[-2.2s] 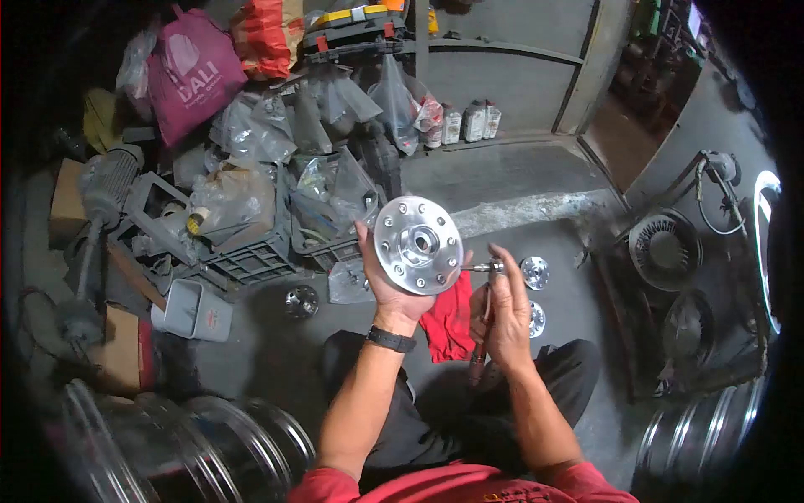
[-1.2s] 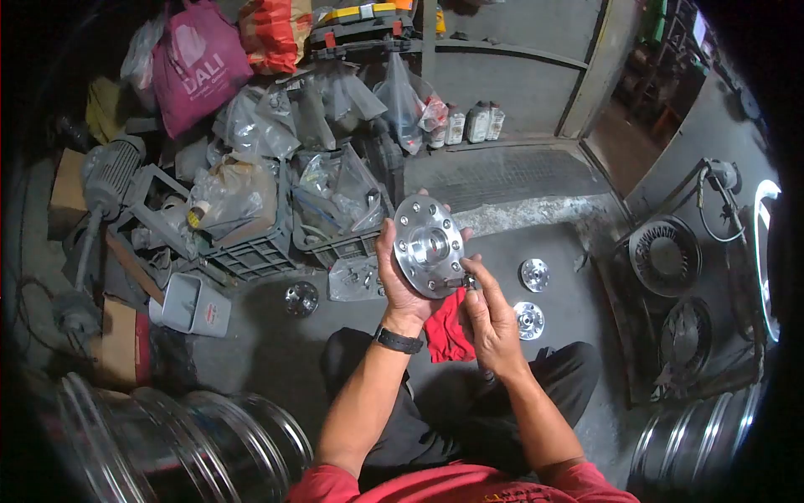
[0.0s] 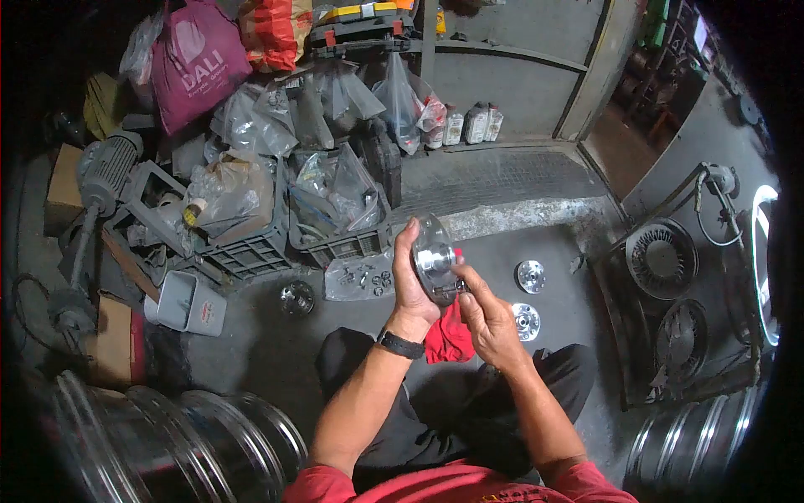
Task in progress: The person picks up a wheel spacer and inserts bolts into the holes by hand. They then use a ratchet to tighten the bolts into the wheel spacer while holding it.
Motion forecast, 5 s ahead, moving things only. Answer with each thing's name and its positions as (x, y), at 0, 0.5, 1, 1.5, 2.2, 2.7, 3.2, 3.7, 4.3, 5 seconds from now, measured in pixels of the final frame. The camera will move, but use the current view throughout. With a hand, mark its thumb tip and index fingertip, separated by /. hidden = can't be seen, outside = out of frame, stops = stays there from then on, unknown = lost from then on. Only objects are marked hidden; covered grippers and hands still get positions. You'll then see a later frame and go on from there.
round silver wheel spacer with bolts: (433, 259) (423, 249) (431, 251) (440, 262) (432, 260) (433, 256) (435, 256) (409, 244) (431, 250) (440, 253)
ratchet wrench with red handle: (466, 317) (466, 330) (467, 333) (468, 322) (467, 330) (468, 315) (488, 322) (491, 325) (492, 320) (476, 321)
left hand: (408, 218)/(438, 227) (419, 228)/(411, 201) (427, 225)/(426, 202) (418, 220)/(443, 233) (414, 224)/(426, 227) (402, 220)/(437, 226) (390, 217)/(435, 216) (360, 226)/(398, 206) (377, 220)/(435, 206) (400, 222)/(435, 206)
right hand: (462, 293)/(457, 263) (464, 286)/(451, 267) (465, 290)/(456, 268) (463, 294)/(461, 266) (462, 290)/(455, 267) (461, 294)/(461, 263) (499, 276)/(485, 254) (519, 265)/(497, 246) (500, 275)/(489, 247) (470, 286)/(465, 258)

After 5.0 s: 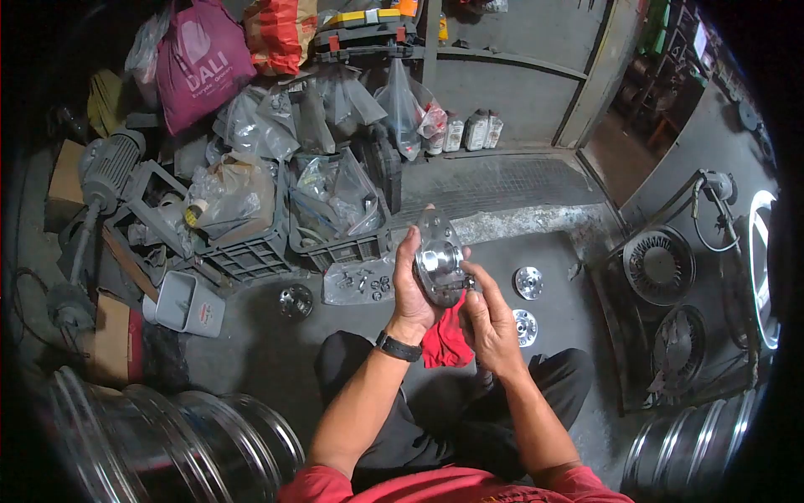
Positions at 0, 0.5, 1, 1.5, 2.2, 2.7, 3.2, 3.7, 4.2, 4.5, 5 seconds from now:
round silver wheel spacer with bolts: (440, 258) (445, 267) (441, 266) (444, 268) (441, 269) (439, 263) (443, 267) (418, 243) (429, 252) (432, 253) (443, 262)
left hand: (401, 226)/(435, 211) (418, 225)/(454, 234) (414, 230)/(445, 236) (420, 231)/(447, 240) (421, 234)/(435, 222) (421, 232)/(426, 212) (413, 226)/(445, 235) (360, 229)/(406, 207) (384, 227)/(434, 219) (393, 227)/(436, 223) (412, 222)/(452, 237)
right hand: (469, 290)/(465, 263) (464, 298)/(462, 266) (462, 299)/(460, 270) (462, 300)/(461, 274) (467, 293)/(463, 267) (468, 291)/(461, 269) (485, 286)/(478, 261) (490, 279)/(476, 255) (469, 286)/(465, 259) (468, 287)/(462, 262) (462, 299)/(461, 266)

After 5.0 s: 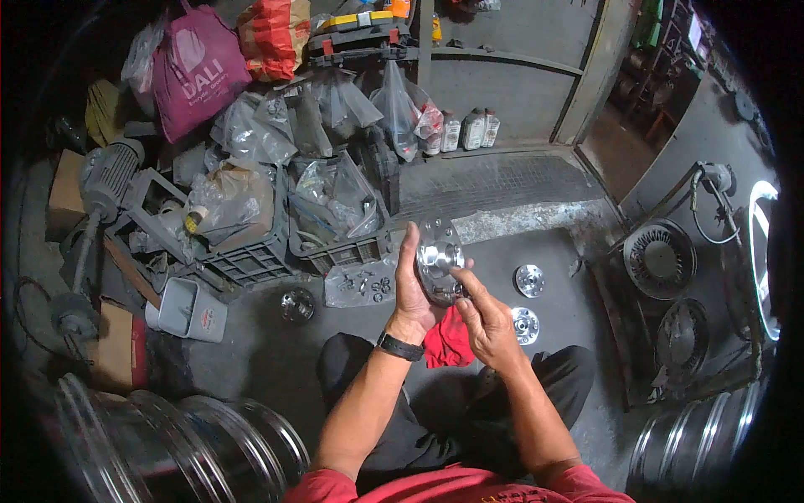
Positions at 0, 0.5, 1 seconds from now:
left hand: (408, 223)/(448, 236) (399, 232)/(422, 228) (411, 227)/(432, 231)

